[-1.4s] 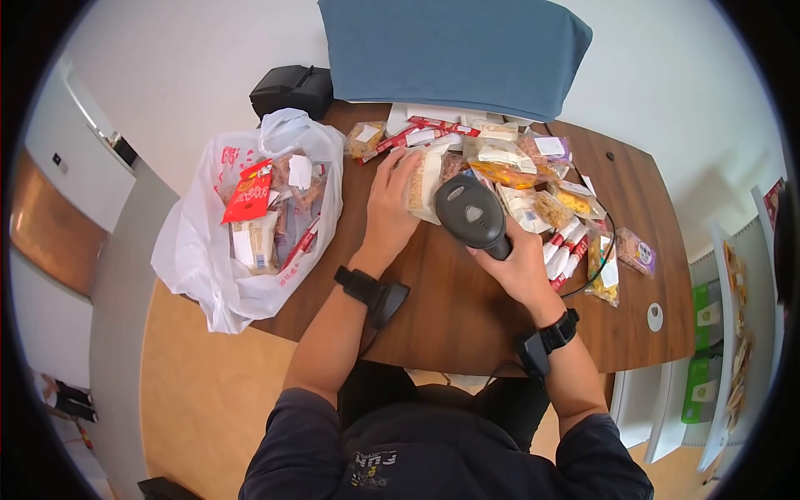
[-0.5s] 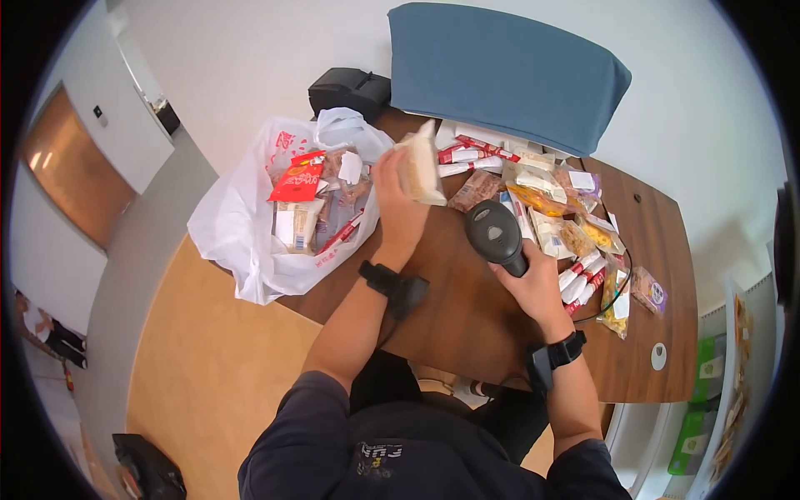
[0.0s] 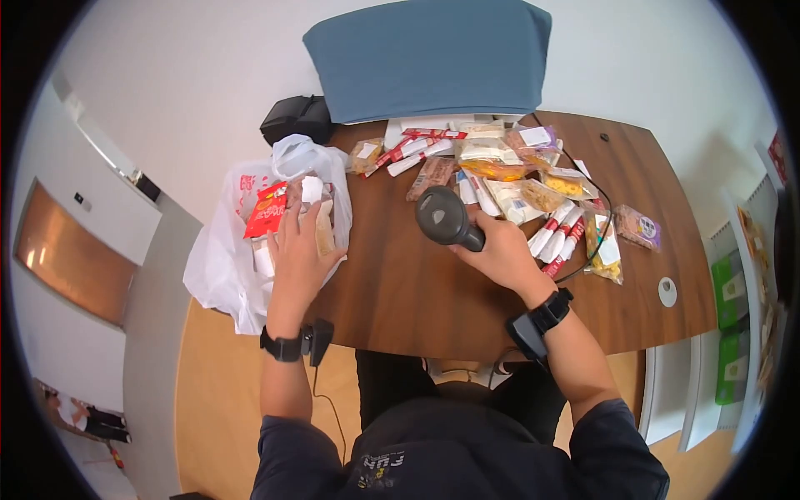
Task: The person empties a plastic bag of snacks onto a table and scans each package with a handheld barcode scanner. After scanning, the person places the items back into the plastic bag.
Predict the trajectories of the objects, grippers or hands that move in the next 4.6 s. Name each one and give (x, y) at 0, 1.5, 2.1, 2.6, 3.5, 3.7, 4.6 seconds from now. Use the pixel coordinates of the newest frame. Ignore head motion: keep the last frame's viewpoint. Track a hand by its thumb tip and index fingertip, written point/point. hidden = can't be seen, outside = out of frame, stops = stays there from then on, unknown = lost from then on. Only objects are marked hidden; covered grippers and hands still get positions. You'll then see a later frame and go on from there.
black handheld barcode scanner: (448, 219) (460, 206) (455, 212) (457, 212) (451, 218) stops
purple-trimmed packet of brown snacks: (431, 176) (437, 182) (449, 184) (443, 181) (261, 214) stops
left hand: (335, 254)/(313, 209) (403, 175)/(425, 186) (414, 175)/(429, 196) (406, 174)/(428, 189) (293, 184)/(321, 173) (370, 170)/(357, 170) (355, 164)/(362, 168)

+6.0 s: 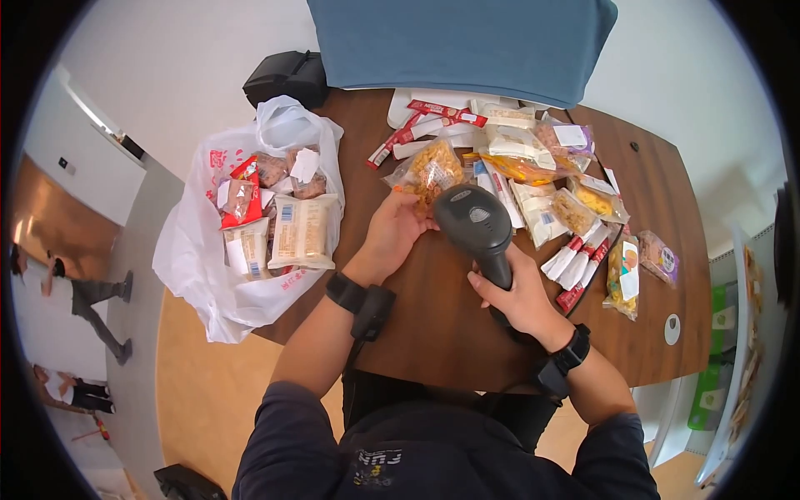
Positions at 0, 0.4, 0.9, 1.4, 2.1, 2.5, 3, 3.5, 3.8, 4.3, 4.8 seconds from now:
clear packet of golden snacks: (429, 172) (434, 171) (363, 137) (255, 169) (276, 170) stops
red and white stick sachet: (394, 140) (394, 140) (394, 140) (394, 140) (394, 140) (394, 140) (385, 132) (423, 163) (441, 172) (435, 165) (226, 194)
left hand: (413, 192)/(430, 180) (416, 195)/(433, 187) (344, 171)/(366, 152) (233, 191)/(265, 157) (306, 163)/(337, 149) (383, 162)/(364, 137) (383, 156)/(374, 148) (404, 163)/(412, 206) (421, 167)/(423, 216) (415, 165)/(426, 211) (226, 174)/(260, 165)

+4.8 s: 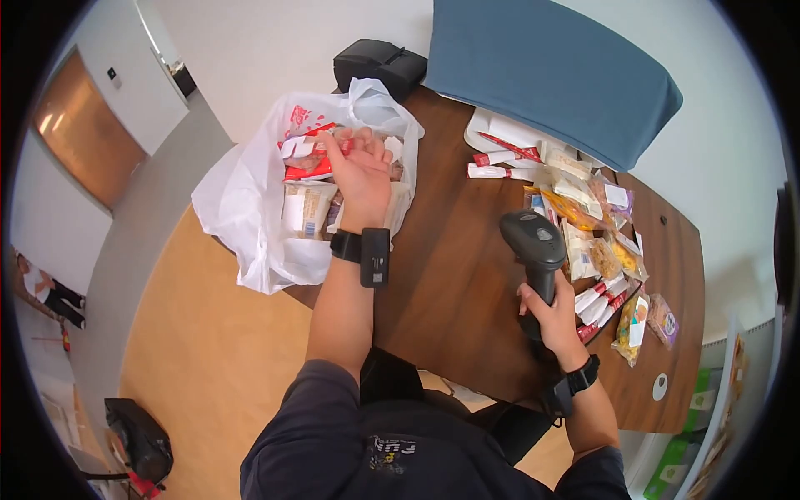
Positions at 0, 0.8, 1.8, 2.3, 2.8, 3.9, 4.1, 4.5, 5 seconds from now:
red and white stick sachet: (312, 147) (314, 191) stops
red and white stick sachet: (501, 156) (501, 156) (501, 156) (506, 159) (504, 166) (506, 197) (497, 175) (323, 127) (335, 150)
left hand: (323, 128)/(360, 133) (504, 181)/(507, 178) (608, 357)/(615, 330) (494, 173)/(481, 145) (476, 146)/(473, 161) (471, 177)/(478, 195) (449, 168)/(461, 180) (306, 162)/(323, 152) (477, 187)/(460, 165)

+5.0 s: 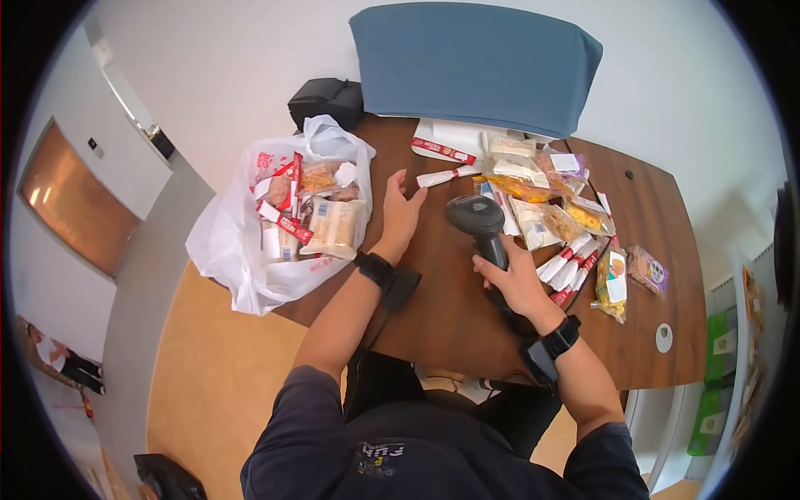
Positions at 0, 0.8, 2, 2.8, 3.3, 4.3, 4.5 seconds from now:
mostly white stick sachet with red band: (448, 175) (435, 155) (381, 164) hidden hidden hidden hidden
red stick sachet: (444, 151) (444, 151) (444, 151) (444, 151) (441, 167) (450, 188) (460, 194)
left hand: (423, 188)/(406, 173) (410, 160)/(412, 151) (374, 169)/(380, 159) (383, 171)/(387, 168) (419, 174)/(423, 154) (439, 200)/(439, 198) (446, 208)/(446, 205)

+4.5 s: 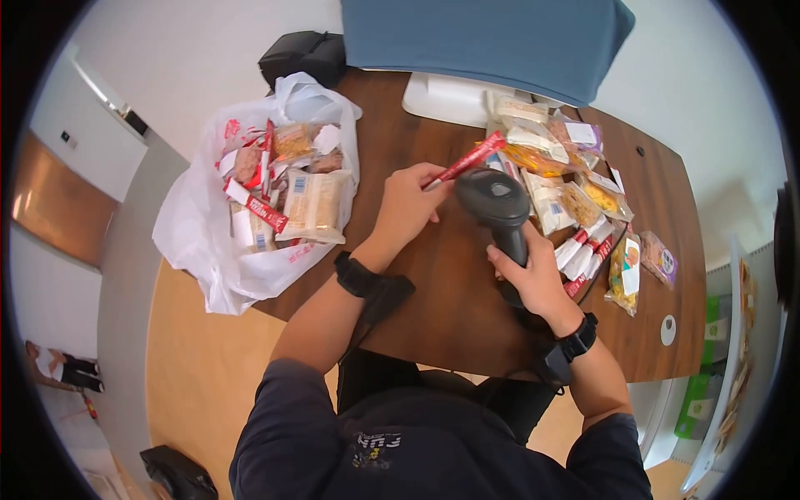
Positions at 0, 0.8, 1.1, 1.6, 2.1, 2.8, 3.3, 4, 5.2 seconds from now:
black handheld barcode scanner: (495, 205) (490, 204) (489, 205) (490, 206) (501, 200) (499, 201) (499, 198) (481, 215) (481, 211)
red stick sachet: (464, 162) (240, 150) stops
cream-colored pastry packet with white label: (532, 140) (532, 140) (532, 140) (532, 140) (534, 139) (445, 132) (425, 173) (432, 189) (311, 108)
left hand: (450, 181)/(448, 177) (243, 144)/(262, 124) (311, 127)/(343, 117) (463, 159)/(455, 146) (498, 123)/(507, 160) (427, 156)/(427, 170) (392, 159)/(389, 173) (398, 158)/(392, 171) (388, 147)/(388, 133)
right hand: (489, 250)/(501, 233) (486, 249)/(490, 231) (486, 249)/(489, 228) (489, 252)/(499, 231) (496, 247)/(507, 230) (494, 250)/(506, 226) (492, 248)/(502, 227) (480, 265)/(493, 246) (482, 256)/(487, 245)

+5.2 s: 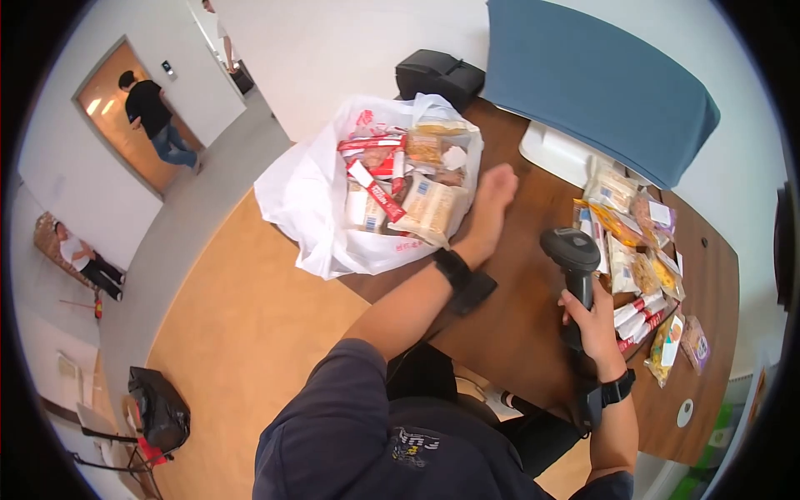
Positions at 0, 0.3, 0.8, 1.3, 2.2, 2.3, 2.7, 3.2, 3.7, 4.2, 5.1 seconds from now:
black handheld barcode scanner: (571, 256) (574, 255) (575, 253) (576, 255) (564, 259) (560, 260) (561, 260) (564, 259) (587, 252) (582, 253) (570, 256)
flat orange-edged snack packet: (586, 225) (586, 225) (587, 223) (588, 224) (569, 210) (543, 205) (538, 205) (546, 205) stops
white stick sachet with red print: (599, 244) (599, 244) (599, 244) (599, 244) (571, 204) (544, 197) (539, 197) (546, 181) (556, 209) (557, 208) (421, 163)
left hand: (509, 181)/(509, 169) (561, 235)/(563, 199) (569, 251)/(582, 227) (577, 238)/(580, 216) (553, 200)/(555, 209) (532, 181)/(529, 189) (531, 191)/(512, 185) (545, 193)/(530, 187) (550, 231)/(549, 213) (547, 227)/(551, 207) (413, 166)/(413, 145)
right hand: (563, 293)/(567, 286) (566, 291)/(568, 285) (568, 289)/(570, 283) (563, 296)/(571, 282) (555, 302)/(567, 287) (554, 304)/(569, 283) (556, 303)/(569, 279) (561, 300)/(571, 280) (570, 290)/(583, 282) (567, 292)/(581, 282) (562, 297)/(575, 274)

